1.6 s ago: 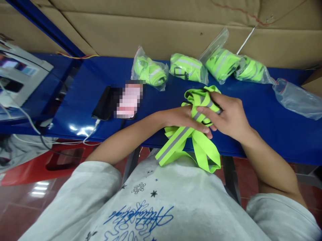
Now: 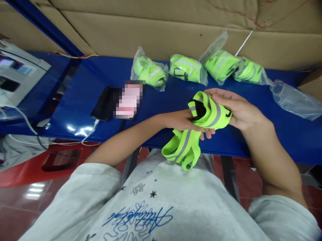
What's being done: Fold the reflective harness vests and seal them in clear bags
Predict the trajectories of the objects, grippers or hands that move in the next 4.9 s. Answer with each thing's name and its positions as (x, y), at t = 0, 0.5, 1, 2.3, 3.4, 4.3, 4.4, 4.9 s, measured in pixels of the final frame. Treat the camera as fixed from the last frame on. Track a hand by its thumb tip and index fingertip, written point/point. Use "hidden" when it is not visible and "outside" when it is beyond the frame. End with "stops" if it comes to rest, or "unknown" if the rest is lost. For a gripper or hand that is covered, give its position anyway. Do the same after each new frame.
neon green reflective harness vest: (201, 122) (196, 122) (209, 111) (196, 123) (196, 116) (207, 102) (207, 102) (205, 106)
left hand: (212, 134)/(214, 135) (209, 126)/(212, 126) (207, 134)/(217, 131) (207, 130)/(215, 129) (206, 126)/(212, 120) (205, 118)/(199, 114) (203, 117)/(199, 115) (209, 121)/(207, 115)
right hand: (209, 95)/(203, 95) (211, 95)/(205, 108) (216, 91)/(220, 96) (206, 95)/(201, 96) (197, 104)/(199, 88) (221, 81)/(211, 89) (222, 81)/(211, 87) (218, 85)/(213, 85)

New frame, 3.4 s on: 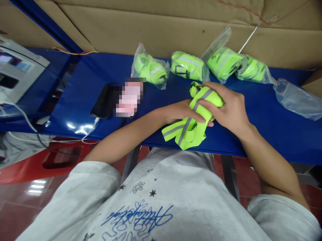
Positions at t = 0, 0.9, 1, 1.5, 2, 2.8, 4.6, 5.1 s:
neon green reflective harness vest: (197, 115) (209, 100) (209, 100) (207, 104) (203, 103) (209, 107) (211, 116) (201, 105)
left hand: (208, 125)/(213, 119) (206, 117)/(200, 113) (205, 116)/(200, 113) (211, 120)/(208, 114) (210, 121)/(207, 112) (211, 124)/(211, 108) (208, 128)/(216, 107) (209, 113)/(207, 95)
right hand: (199, 103)/(200, 86) (224, 79)/(213, 87) (225, 79)/(213, 85) (221, 84)/(215, 84) (197, 110)/(201, 83) (206, 103)/(211, 92) (205, 90)/(203, 99) (210, 91)/(200, 93)

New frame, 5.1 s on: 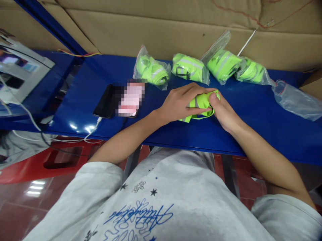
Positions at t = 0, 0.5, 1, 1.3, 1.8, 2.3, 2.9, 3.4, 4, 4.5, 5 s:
neon green reflective harness vest: (201, 105) (201, 103) (203, 103) (206, 103) (203, 100) (204, 101) (201, 101) (200, 104) (201, 102) (197, 102) (196, 91)
clear zip bag: (299, 100) (299, 100) (299, 100) (299, 100) (303, 98) (318, 29) (231, 63) (232, 66) (230, 72) (245, 56) (234, 59)
left hand: (209, 112)/(207, 95) (210, 100)/(203, 94) (210, 110)/(205, 94) (212, 107)/(204, 94) (208, 104)/(202, 91) (210, 106)/(204, 93) (207, 103)/(202, 92) (207, 108)/(204, 96) (208, 104)/(204, 94) (206, 100)/(200, 92) (203, 90)/(189, 85)
right hand: (210, 91)/(201, 94) (204, 103)/(205, 103) (203, 99)/(206, 103) (264, 64)/(245, 77) (253, 90)/(272, 80) (298, 55)/(300, 44) (215, 95)/(211, 91) (214, 94)/(208, 96) (215, 92)/(211, 94) (212, 98)/(206, 98) (205, 96)/(207, 96)

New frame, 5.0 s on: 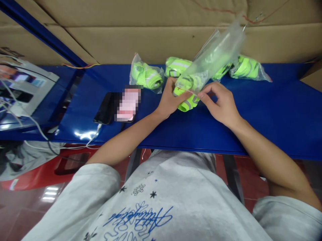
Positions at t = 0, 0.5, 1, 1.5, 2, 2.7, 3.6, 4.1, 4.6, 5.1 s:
neon green reflective harness vest: (188, 92) (192, 88) (196, 90) (188, 89) (194, 92) (195, 90) (192, 85) (186, 79) (191, 79) (189, 78)
clear zip bag: (214, 59) (212, 42) (221, 44) (198, 44) (190, 48) (174, 62) (175, 62) (165, 56) (177, 63) (180, 59)
left hand: (194, 91)/(181, 87) (198, 90)/(183, 74) (197, 89)/(189, 79) (189, 79)/(181, 81) unknown
right hand: (197, 96)/(200, 96) (202, 93)/(192, 81) (197, 87)/(195, 84) (186, 100)/(188, 87) (189, 98)/(194, 87) (192, 94)/(202, 89) (195, 94)/(203, 92) (193, 95)/(196, 85) (200, 87)/(202, 89) (188, 103)/(193, 99)

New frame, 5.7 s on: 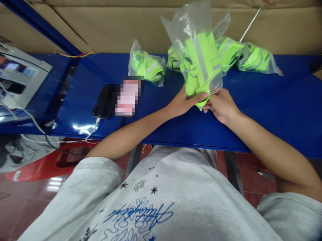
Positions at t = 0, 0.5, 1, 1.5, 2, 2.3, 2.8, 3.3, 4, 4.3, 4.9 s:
neon green reflective harness vest: (200, 67) (191, 70) (201, 76) (200, 81) (192, 115) (191, 108) (191, 109) (191, 108) (192, 108) (192, 110) (197, 109)
clear zip bag: (195, 48) (196, 68) (202, 77) (203, 81) (195, 108) (192, 101) (192, 101) (191, 99) (192, 101) (194, 103) (198, 102)
left hand: (211, 93)/(208, 91) (204, 81)/(208, 90) (217, 108)/(219, 92) (202, 102)/(206, 75) (202, 88)/(194, 86) (193, 75)/(187, 76) (201, 78)/(201, 83) (198, 77)/(198, 79) (200, 77)/(199, 81) (195, 70)/(201, 82) (192, 71)/(189, 77)
right hand: (196, 88)/(203, 94) (201, 96)/(195, 78) (204, 91)/(215, 72) (213, 92)/(208, 66) (216, 86)/(215, 84) (212, 85)/(213, 88) (212, 81)/(215, 88) (211, 83)/(215, 87) (208, 85)/(215, 87) (209, 83)/(213, 88) (213, 82)/(220, 86)

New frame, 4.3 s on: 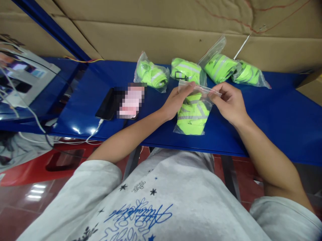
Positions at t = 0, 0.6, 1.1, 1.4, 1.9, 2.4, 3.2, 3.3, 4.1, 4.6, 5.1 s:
neon green reflective harness vest: (193, 116) (197, 114) (196, 118) (196, 119) (197, 121) (197, 122) (197, 123) (197, 123) (199, 121) (200, 115) (201, 117)
clear zip bag: (194, 109) (198, 108) (197, 111) (197, 112) (197, 115) (198, 116) (197, 118) (197, 118) (198, 117) (200, 112) (200, 113)
left hand: (197, 81)/(201, 92) (194, 82)/(191, 86) (199, 88)/(196, 91) (200, 90)/(198, 93) (202, 94)/(200, 95) (203, 96)/(200, 96) (204, 95)/(200, 97) (203, 95)/(200, 97) (205, 93)/(201, 96) (206, 90)/(203, 92) (207, 91)/(204, 92)
right hand: (208, 92)/(212, 97) (212, 92)/(217, 96) (206, 96)/(212, 99) (207, 96)/(209, 99) (206, 99)/(208, 101) (203, 100)/(207, 102) (206, 97)/(205, 101) (205, 98)/(205, 100) (207, 91)/(211, 101) (207, 88)/(214, 98) (207, 90)/(213, 98)

